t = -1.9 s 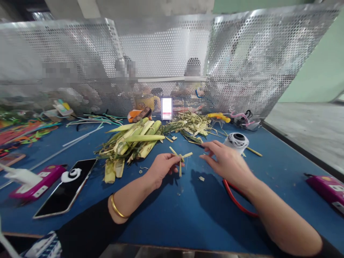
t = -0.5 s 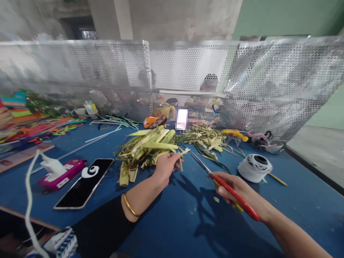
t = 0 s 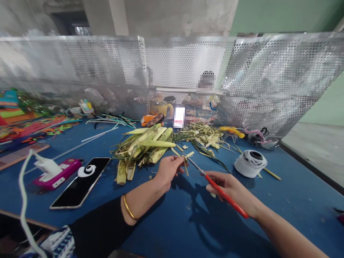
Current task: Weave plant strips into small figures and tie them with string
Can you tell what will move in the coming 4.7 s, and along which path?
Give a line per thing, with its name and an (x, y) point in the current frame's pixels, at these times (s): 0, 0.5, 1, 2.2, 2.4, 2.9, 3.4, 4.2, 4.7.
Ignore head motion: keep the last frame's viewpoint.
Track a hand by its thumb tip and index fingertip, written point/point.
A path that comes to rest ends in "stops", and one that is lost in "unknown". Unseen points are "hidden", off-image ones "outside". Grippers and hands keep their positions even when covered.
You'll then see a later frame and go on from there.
red and yellow handled scissors: (215, 185) (214, 184) (214, 183) (224, 180) (223, 183) (222, 175) (223, 188) (220, 181) (221, 179)
small woven husk figure: (184, 158) (185, 159) (186, 159) (190, 164) (190, 165) (191, 162) (181, 151) stops
left hand: (185, 158)/(185, 164) (186, 158)/(186, 164) (188, 157)/(186, 163) (191, 161)/(194, 169) (191, 163)/(195, 171) (195, 160)/(194, 166) (180, 147)/(179, 148) (184, 151)/(185, 152) (183, 150)/(182, 151)
right hand: (201, 186)/(202, 186) (202, 185)/(202, 187) (200, 186)/(208, 190) (216, 185)/(207, 183) (213, 185)/(210, 189) (212, 178)/(206, 173) (213, 195)/(206, 182) (212, 186)/(208, 177) (212, 183)/(209, 173)

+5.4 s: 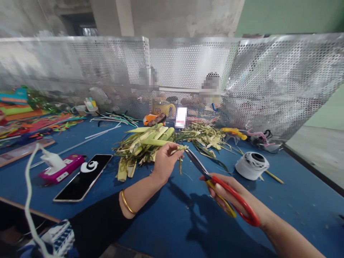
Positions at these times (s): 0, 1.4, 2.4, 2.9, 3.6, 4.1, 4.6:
red and yellow handled scissors: (218, 185) (221, 183) (225, 179) (226, 172) (226, 197) stops
small woven husk figure: (181, 150) (182, 149) (183, 151) (184, 153) (205, 157) (212, 169) (209, 171)
left hand: (185, 151)/(181, 148) (184, 150)/(179, 147) (188, 154)/(185, 149) (182, 149)/(183, 152) (207, 158)/(200, 155) (219, 170)/(209, 172) (213, 164)/(207, 169)
right hand: (212, 185)/(199, 179) (215, 178)/(201, 179) (214, 174)/(205, 176) (211, 172)/(214, 169) (213, 172)/(210, 176) (211, 172)/(214, 184) (211, 173)/(209, 180)

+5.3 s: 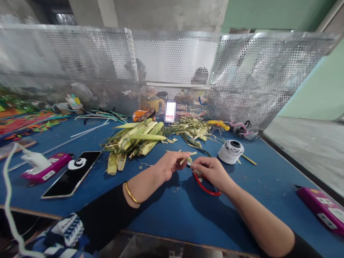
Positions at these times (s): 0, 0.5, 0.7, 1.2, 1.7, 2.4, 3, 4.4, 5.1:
long green corn husk: (148, 137) (148, 137) (148, 137) (148, 137) (148, 137) (151, 137) (189, 156) (198, 160) (205, 154)
left hand: (191, 154)/(186, 157) (192, 151)/(188, 157) (194, 156)/(185, 162) (173, 140)/(173, 145) (176, 147)/(177, 150) (149, 140)/(150, 141) (182, 157)/(178, 160) (198, 161)/(194, 165) (193, 166)/(194, 167)
right hand: (190, 165)/(192, 171) (192, 162)/(193, 168) (191, 164)/(194, 170) (213, 144)/(202, 144) (195, 165)/(194, 167) (194, 166)/(194, 168) (199, 156)/(196, 146) (195, 157)/(196, 159) (202, 152)/(202, 154)

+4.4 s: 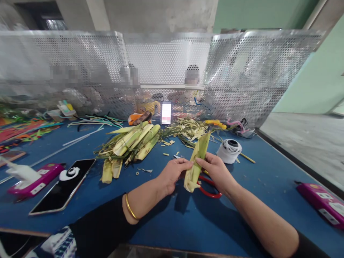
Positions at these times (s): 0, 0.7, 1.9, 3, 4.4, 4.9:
long green corn husk: (196, 162) (203, 155) (196, 155) (189, 156) (158, 136) (161, 137)
pale corn husk piece: hidden hidden hidden (200, 161) (215, 146) (256, 127)
left hand: (197, 163)/(192, 167) (192, 169)/(193, 170) (192, 162)/(192, 169) (184, 153)/(184, 162) (153, 135)/(153, 137) (156, 134)/(156, 137)
right hand: (193, 159)/(194, 161) (200, 154)/(201, 156) (192, 159)/(197, 163) (197, 160)/(201, 148) (208, 149)/(207, 151) (256, 137)/(253, 135)

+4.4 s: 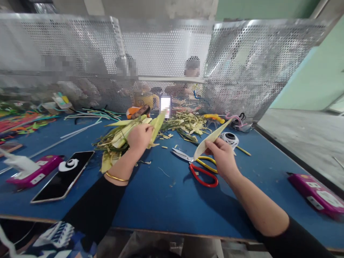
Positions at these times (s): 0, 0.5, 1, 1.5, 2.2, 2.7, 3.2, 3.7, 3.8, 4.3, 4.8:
long green corn husk: (156, 129) (158, 129) (183, 147) (188, 157) (194, 154) (167, 141) (165, 164) (166, 164) (167, 164) (166, 163) (170, 167)
pale corn husk piece: (212, 138) (253, 120) (233, 158) stops
narrow corn husk strip: hidden hidden hidden hidden (203, 142) (236, 139) (202, 162) (193, 165) stops
left hand: (151, 128)/(152, 130) (154, 126)/(154, 130) (179, 144)/(179, 149) (186, 147)/(186, 148) (189, 142)/(188, 142) (157, 130)/(157, 131) (189, 148)/(185, 143) (178, 140)/(175, 145) (178, 139)/(175, 144) (174, 138)/(170, 143) (187, 144)/(187, 148)
right hand: (205, 141)/(205, 144) (253, 130)/(250, 128) (190, 154)/(184, 145) (194, 153)/(191, 157) (200, 142)/(197, 148) (235, 127)/(233, 134) (192, 149)/(190, 156) (184, 156)/(185, 165) stops

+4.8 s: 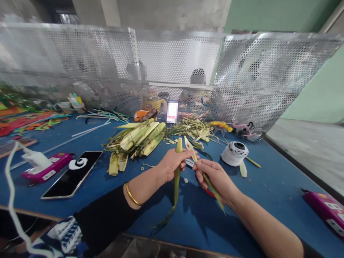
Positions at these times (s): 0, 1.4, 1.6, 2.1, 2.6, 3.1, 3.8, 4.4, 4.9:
red and yellow handled scissors: (198, 173) (198, 173) (198, 173) (198, 173) (204, 174) (204, 163) (209, 162) (205, 165) (205, 168)
long green corn husk: (177, 173) (174, 181) (174, 182) (174, 181) (168, 168) (164, 164) (164, 166) (169, 167) (174, 168)
narrow corn husk strip: (203, 173) (183, 184) (183, 182) (183, 182) (176, 165) (171, 165) (171, 167) (189, 171) (196, 155)
left hand: (196, 151)/(196, 155) (201, 165)/(199, 172) (203, 167)/(200, 173) (202, 165)/(199, 172) (189, 153)/(189, 155) (182, 144)/(182, 148) (183, 146)/(180, 149) (189, 150)/(187, 152) (185, 139)/(187, 148)
right hand: (194, 161)/(194, 171) (200, 158)/(202, 163) (200, 158)/(202, 163) (201, 159)/(203, 165) (215, 181)/(206, 167) (203, 171)/(197, 159) (201, 167)/(199, 161) (207, 167)/(207, 159) (203, 163)/(203, 166)

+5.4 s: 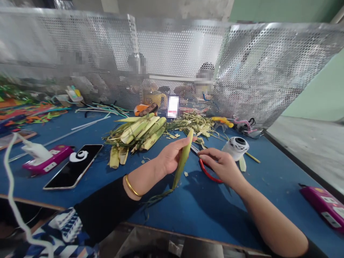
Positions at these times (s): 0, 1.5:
long green corn husk: (183, 161) (162, 160)
left hand: (191, 138)/(194, 140) (178, 142)/(179, 142)
right hand: (200, 155)/(197, 156) (210, 165)/(208, 160)

